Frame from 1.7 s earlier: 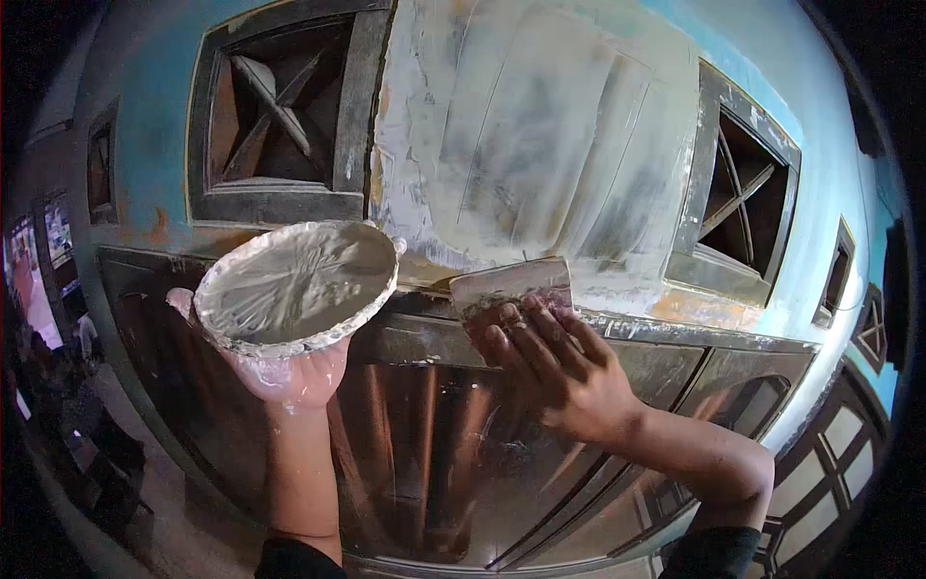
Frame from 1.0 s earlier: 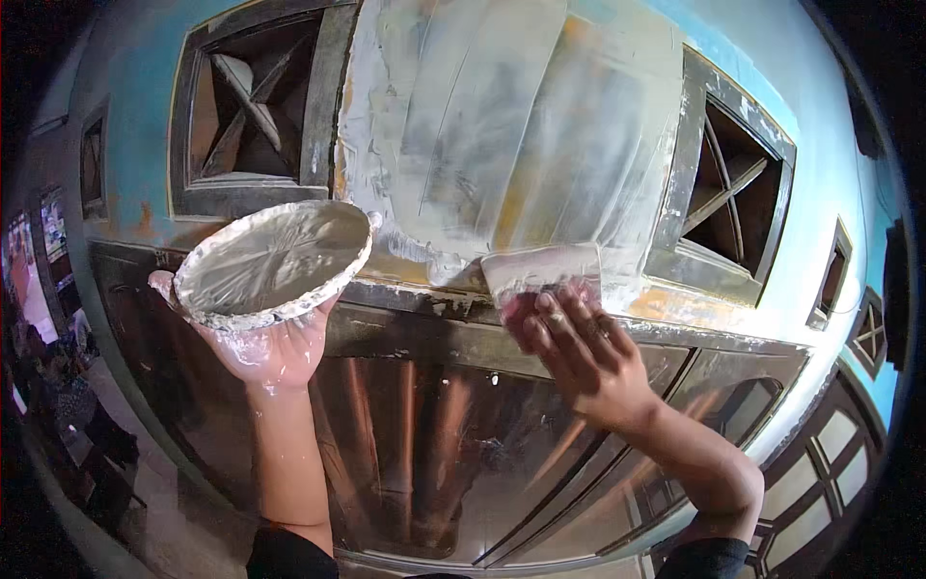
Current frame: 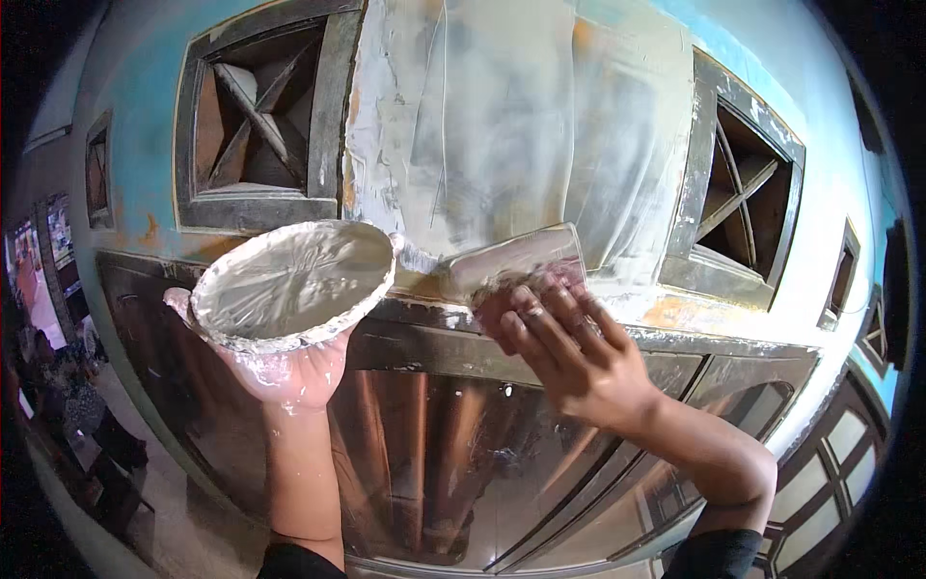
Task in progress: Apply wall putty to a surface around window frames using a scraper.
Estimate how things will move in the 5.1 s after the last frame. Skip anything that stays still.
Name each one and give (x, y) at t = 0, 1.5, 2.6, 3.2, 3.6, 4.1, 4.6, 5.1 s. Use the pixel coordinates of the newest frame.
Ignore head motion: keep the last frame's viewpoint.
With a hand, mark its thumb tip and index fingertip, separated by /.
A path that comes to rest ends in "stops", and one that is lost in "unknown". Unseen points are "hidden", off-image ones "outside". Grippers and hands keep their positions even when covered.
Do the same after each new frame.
round tray of putty: (292, 287) (322, 287) hidden hidden (339, 286) (327, 293) stops
pink plastic putty scraper: (519, 272) (575, 292) (606, 181) (572, 278) (642, 56) (571, 268) (617, 84) (583, 219)
left hand: (176, 314)/(268, 223) (211, 319)/(293, 231) unknown
right hand: (550, 337)/(516, 302) (596, 357)/(575, 315) (633, 256)/(611, 205) (592, 340)/(570, 297) (671, 118)/(638, 65) (600, 332)/(572, 287) (636, 146)/(603, 97) (599, 294)/(572, 242)

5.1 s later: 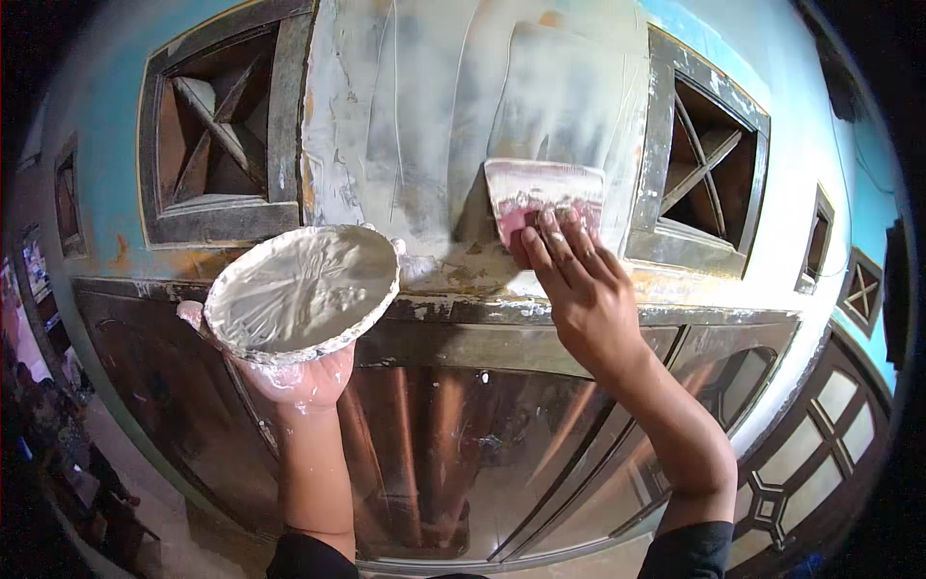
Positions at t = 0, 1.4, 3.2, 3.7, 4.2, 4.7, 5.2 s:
round tray of putty: (302, 294) (307, 315) hidden (312, 321) (301, 292) (294, 302) (294, 312)
pink plastic putty scraper: (544, 201) (540, 208) (575, 52) (538, 189) (563, 74) (591, 158) (555, 288)
right hand: (566, 274)/(534, 225) (562, 272)/(532, 228) (607, 129)/(578, 85) (557, 261)/(525, 211) (591, 139)/(543, 89) (613, 241)/(588, 188) (574, 348)/(551, 306)

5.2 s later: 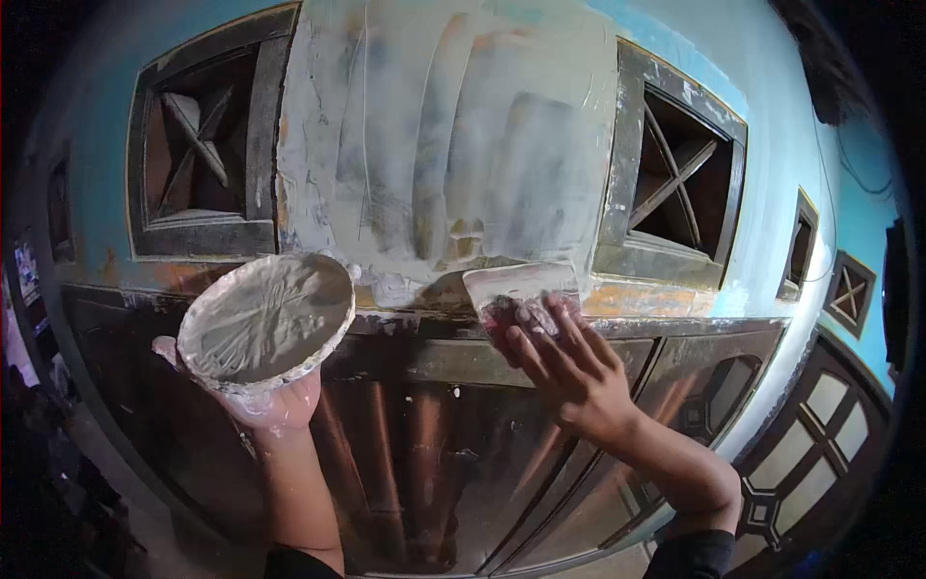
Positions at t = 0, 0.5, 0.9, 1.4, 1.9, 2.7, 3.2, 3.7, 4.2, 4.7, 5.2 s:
pink plastic putty scraper: (522, 300) (562, 104) (529, 87) (516, 223) (537, 125) (576, 161) (555, 185) (508, 240) (551, 145) (566, 200) (545, 305)
right hand: (543, 360)/(518, 318) (587, 162)/(548, 119) (572, 153)/(532, 103) (532, 296)/(501, 246) (568, 192)/(522, 143) (587, 223)/(558, 176) (583, 248)/(559, 201) (521, 311)/(488, 268) (567, 212)/(530, 164) (588, 277)/(556, 228) (568, 369)/(539, 330)

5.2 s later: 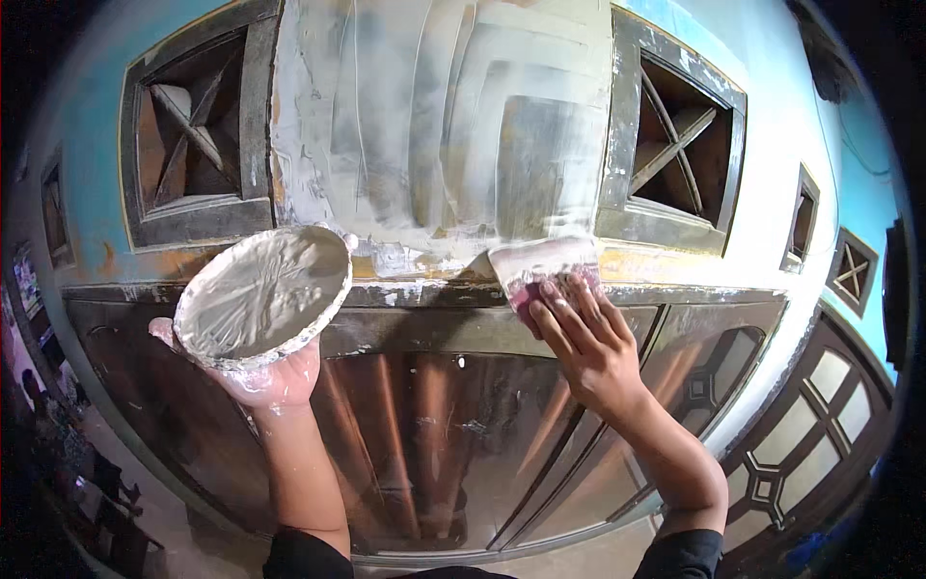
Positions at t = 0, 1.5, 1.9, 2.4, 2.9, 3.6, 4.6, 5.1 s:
round tray of putty: (263, 297) (260, 301) (283, 297) (280, 299) (283, 301) (290, 298) (282, 302) (334, 332)
pink plastic putty scraper: (546, 275) (523, 274) (574, 175) (565, 198) (543, 250) (541, 279) (569, 188) (574, 301)
left hand: (160, 346)/(225, 243) (159, 343)/(226, 246) (174, 332)/(242, 259) (171, 334)/(247, 253) (177, 333)/(243, 263) (177, 335)/(253, 248) (174, 331)/(244, 249) (229, 349)/(305, 280)
right hand: (570, 338)/(540, 300) (549, 345)/(517, 304) (598, 238)/(562, 195) (597, 258)/(570, 220) (559, 313)/(531, 274) (556, 341)/(531, 302) (586, 257)/(566, 211) (599, 344)/(596, 316)

